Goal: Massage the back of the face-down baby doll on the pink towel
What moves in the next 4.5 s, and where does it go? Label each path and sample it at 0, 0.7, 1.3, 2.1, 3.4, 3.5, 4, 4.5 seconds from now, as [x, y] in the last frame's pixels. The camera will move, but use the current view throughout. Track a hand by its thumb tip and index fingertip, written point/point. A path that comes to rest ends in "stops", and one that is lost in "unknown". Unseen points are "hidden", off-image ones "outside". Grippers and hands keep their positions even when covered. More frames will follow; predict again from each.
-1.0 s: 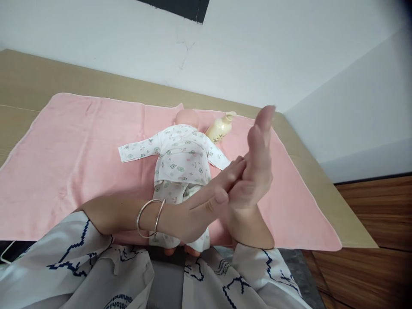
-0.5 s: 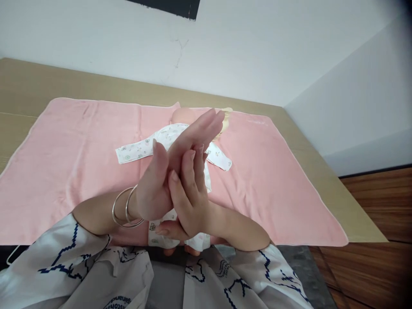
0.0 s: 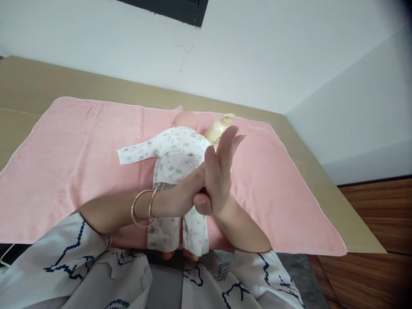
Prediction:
left hand: [214, 154]/[229, 152] [178, 129]/[182, 132] [176, 134]/[181, 136] [178, 136]/[182, 135] [182, 142]/[181, 134] stops
right hand: [166, 178]/[177, 135] [181, 148]/[175, 136] [182, 143]/[181, 133] [180, 150]/[175, 139] [189, 143]/[192, 136] [189, 143]/[191, 134] [188, 143]/[190, 136] [189, 141]/[190, 132]

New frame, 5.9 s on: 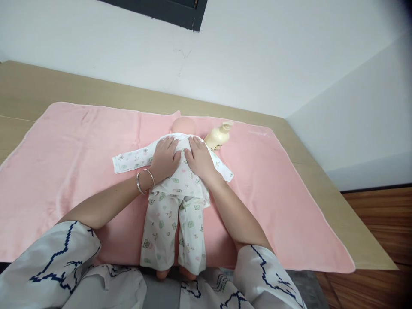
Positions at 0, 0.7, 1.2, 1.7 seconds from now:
right hand: [186, 149]/[189, 138] [185, 152]/[188, 142] [185, 155]/[185, 146] [184, 155]/[187, 146]

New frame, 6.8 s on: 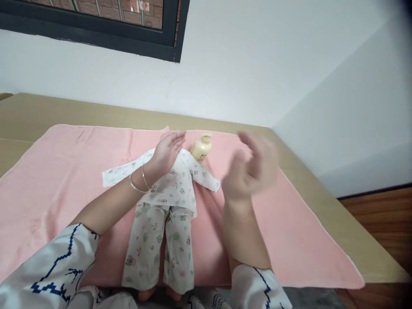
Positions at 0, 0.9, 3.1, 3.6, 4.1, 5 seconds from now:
left hand: [175, 133]/[187, 132] [165, 139]/[178, 141] [162, 167]/[177, 151] unknown
right hand: [219, 145]/[212, 123] [195, 148]/[201, 132] [134, 199]/[150, 151] [112, 218]/[135, 174] unknown

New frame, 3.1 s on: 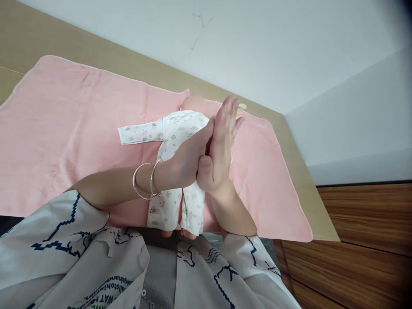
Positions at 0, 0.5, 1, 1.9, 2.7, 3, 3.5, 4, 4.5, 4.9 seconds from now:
baby doll in white patterned pajamas: [180, 150] [180, 150] [180, 150] [180, 150] [183, 157] [183, 156] [183, 158] [182, 159] [183, 160] [180, 156]
right hand: [192, 153]/[220, 100] [156, 170]/[203, 124] unknown

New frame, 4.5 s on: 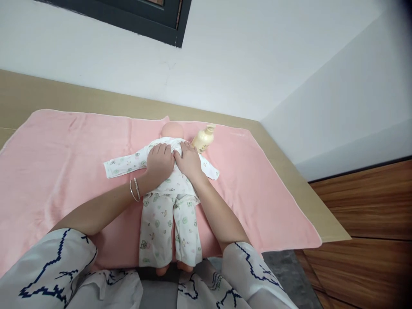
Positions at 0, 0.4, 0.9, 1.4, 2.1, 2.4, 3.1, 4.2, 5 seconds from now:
baby doll in white patterned pajamas: [171, 183] [168, 180] stops
left hand: [173, 154]/[172, 147] [167, 151]/[167, 144] [168, 148]/[169, 146] [168, 148]/[168, 146] [166, 148]/[167, 140] [168, 149]/[170, 144] [165, 149]/[164, 140] [166, 150]/[168, 140] [167, 152]/[172, 149]

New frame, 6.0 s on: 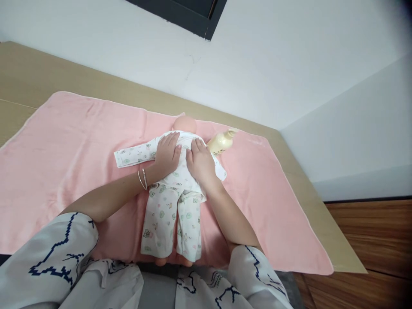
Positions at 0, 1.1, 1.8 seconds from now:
right hand: [189, 149]/[191, 138] [201, 211]/[203, 195] [199, 233]/[201, 213]

